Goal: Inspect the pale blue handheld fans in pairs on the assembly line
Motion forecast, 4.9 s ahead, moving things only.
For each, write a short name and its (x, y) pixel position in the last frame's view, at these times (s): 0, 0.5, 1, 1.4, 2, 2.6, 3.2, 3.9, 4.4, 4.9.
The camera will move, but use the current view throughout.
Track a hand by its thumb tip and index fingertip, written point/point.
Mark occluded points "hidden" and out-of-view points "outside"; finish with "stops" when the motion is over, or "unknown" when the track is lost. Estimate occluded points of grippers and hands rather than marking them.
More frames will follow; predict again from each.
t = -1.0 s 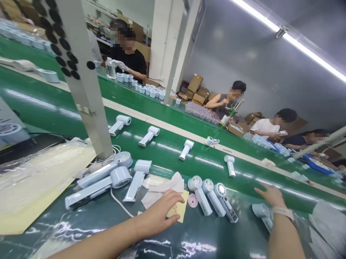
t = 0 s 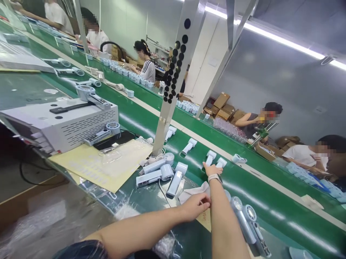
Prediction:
pale blue handheld fan: (210, 158) (196, 169) (219, 171) (211, 173) (200, 169) (205, 177) (217, 210) (222, 183) stops
pale blue handheld fan: (221, 164) (205, 164) (212, 172) (216, 173) (209, 168) (216, 173) (223, 194) (227, 199) (228, 201) (226, 203)
white charging cable: (163, 194) (163, 194) (182, 220) (177, 213) (186, 216) (188, 224) (166, 190) stops
left hand: (210, 206)/(209, 205) (192, 167)/(201, 174) (193, 177)/(200, 175) (185, 169)/(194, 181) (179, 165)/(189, 177) (180, 172)/(192, 177) (204, 227)/(210, 211) (209, 204)/(206, 194) (209, 206)/(208, 199) (209, 200)/(205, 197)
right hand: (206, 167)/(211, 167) (196, 190)/(200, 176) (195, 205)/(195, 206) (187, 204)/(184, 214) (194, 200)/(187, 211) (201, 211)/(194, 222) (219, 222)/(211, 204) (222, 210)/(217, 206) (221, 211)/(217, 206) (220, 212)/(215, 209)

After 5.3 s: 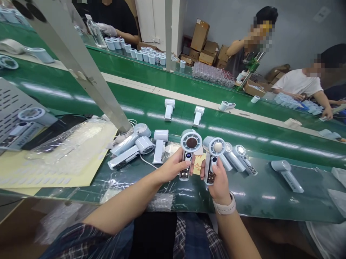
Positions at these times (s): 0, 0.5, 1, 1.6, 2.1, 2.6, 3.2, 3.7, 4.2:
pale blue handheld fan: (189, 153) (187, 150) (188, 149) (190, 155) (188, 155) (194, 155) (197, 177) (162, 174) (181, 185)
pale blue handheld fan: (213, 157) (217, 157) (216, 157) (212, 163) (213, 164) (217, 164) (224, 185) (307, 240) (210, 158)
left hand: (193, 162)/(192, 156) (192, 163)/(193, 151) (193, 162)/(191, 154) (180, 150)/(185, 151) (189, 162)/(193, 151) (193, 161)/(194, 151) (199, 176)/(204, 165) (170, 205)/(153, 148) (180, 217)/(187, 176)
right hand: (210, 162)/(208, 156) (215, 162)/(210, 157) (215, 163)/(210, 160) (218, 163)/(208, 161) (217, 159)/(208, 161) (224, 161)/(214, 157) (209, 189)/(222, 172) (287, 242)/(270, 194) (196, 169)/(212, 147)

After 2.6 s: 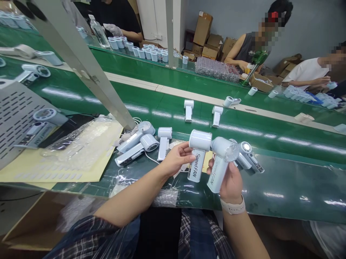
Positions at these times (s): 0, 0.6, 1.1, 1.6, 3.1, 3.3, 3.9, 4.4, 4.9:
pale blue handheld fan: (198, 153) (202, 174) (165, 171) (185, 182) (197, 189) stops
pale blue handheld fan: (222, 161) (230, 183) (323, 245) (215, 156) (211, 223) stops
white wiping cloth: (176, 146) (176, 146) (176, 146) (176, 146) (210, 182) (205, 185) (212, 183) (205, 178) (205, 177)
left hand: (197, 158)/(199, 148) (204, 173)/(209, 162) (174, 202)/(155, 145) (185, 213)/(191, 174) (202, 206)/(216, 212) (199, 208)/(214, 213) (204, 207)/(214, 208) stops
right hand: (230, 159)/(219, 154) (213, 187)/(228, 169) (300, 246)/(280, 194) (201, 166)/(217, 144) (207, 186)/(215, 190) (203, 193)/(213, 194) (212, 189)/(212, 177) (212, 192)/(207, 196) (213, 190)/(208, 196)

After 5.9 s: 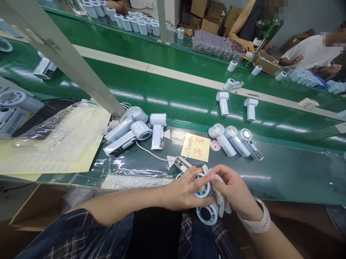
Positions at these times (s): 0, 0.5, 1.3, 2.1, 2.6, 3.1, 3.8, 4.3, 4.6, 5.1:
pale blue handheld fan: (197, 183) (196, 183) (196, 184) (195, 184) (196, 185) (195, 185) (195, 185) (194, 185) (193, 181) (188, 162)
pale blue handheld fan: (208, 212) (206, 215) (205, 215) (205, 215) (205, 215) (205, 216) (205, 216) (203, 216) (204, 212) (202, 185)
white wiping cloth: (221, 196) (219, 197) (220, 202) (218, 202) (218, 201) (217, 201) (217, 201) (216, 202) (214, 194) (192, 118)
left hand: (204, 196)/(215, 199) (203, 197)/(212, 201) (202, 200)/(211, 202) (202, 200)/(210, 203) (203, 201)/(211, 204) (202, 201)/(211, 204) (200, 202)/(209, 205) (201, 202)/(208, 205) (200, 201)/(208, 199) (194, 178)/(201, 174)
right hand: (208, 180)/(209, 179) (208, 177)/(208, 181) (209, 185)/(204, 185) (210, 188)/(205, 186) (208, 187)/(204, 186) (210, 189)/(204, 186) (211, 188)/(203, 186) (210, 190)/(203, 187) (205, 178)/(200, 176) (199, 158)/(195, 139)

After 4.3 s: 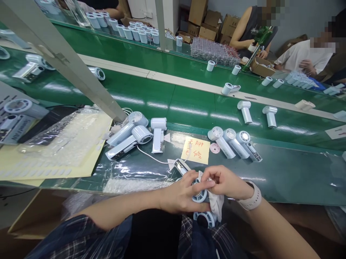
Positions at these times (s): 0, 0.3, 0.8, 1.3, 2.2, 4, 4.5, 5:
pale blue handheld fan: (195, 187) (193, 183) (188, 165) (198, 150) (200, 151) hidden hidden hidden
pale blue handheld fan: (204, 218) (204, 215) (194, 201) (279, 155) hidden (291, 162) stops
pale blue handheld fan: (270, 115) (270, 115) (270, 115) (270, 115) (268, 112) (182, 135) stops
pale blue handheld fan: (245, 111) (245, 111) (245, 111) (245, 111) (257, 109) (166, 155) (169, 157) (169, 157)
white wiping cloth: (216, 204) (214, 196) (192, 121) (192, 121) (192, 121) hidden hidden hidden
clear plastic sleeve of parts: (62, 128) (62, 128) (62, 128) (62, 128) (62, 128) hidden (206, 134) (211, 135)
left hand: (202, 204)/(209, 207) (201, 203)/(208, 200) (194, 180)/(201, 175) (194, 159)/(205, 146) (197, 159)/(197, 144) unknown
right hand: (210, 191)/(203, 189) (205, 179)/(200, 178) (199, 160)/(194, 142) (262, 159)/(261, 153) (253, 116)/(257, 121) (170, 168)/(155, 158) (187, 151)/(204, 122) (193, 147)/(201, 133)

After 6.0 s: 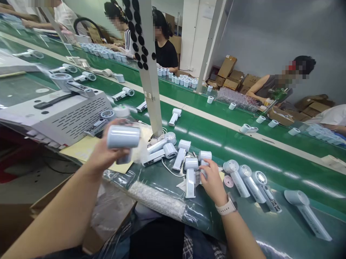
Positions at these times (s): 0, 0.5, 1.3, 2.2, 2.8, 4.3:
pale blue handheld fan: (123, 139) (110, 129) (193, 174) (207, 189) (207, 193) (206, 190)
white wiping cloth: hidden (201, 174) (222, 189) (218, 199) (212, 214) (211, 211)
clear plastic sleeve of parts: (132, 137) (99, 114) (125, 140) stops
left hand: (132, 146)/(139, 134) (116, 137)/(112, 134) (181, 180)/(188, 165) (209, 207)/(202, 191) (209, 212)/(206, 188) (207, 209)/(205, 192)
right hand: (203, 172)/(197, 166) (207, 167)/(203, 170) (236, 175)/(232, 177) (214, 198)/(215, 199) (220, 195)/(213, 179) (218, 190)/(212, 176)

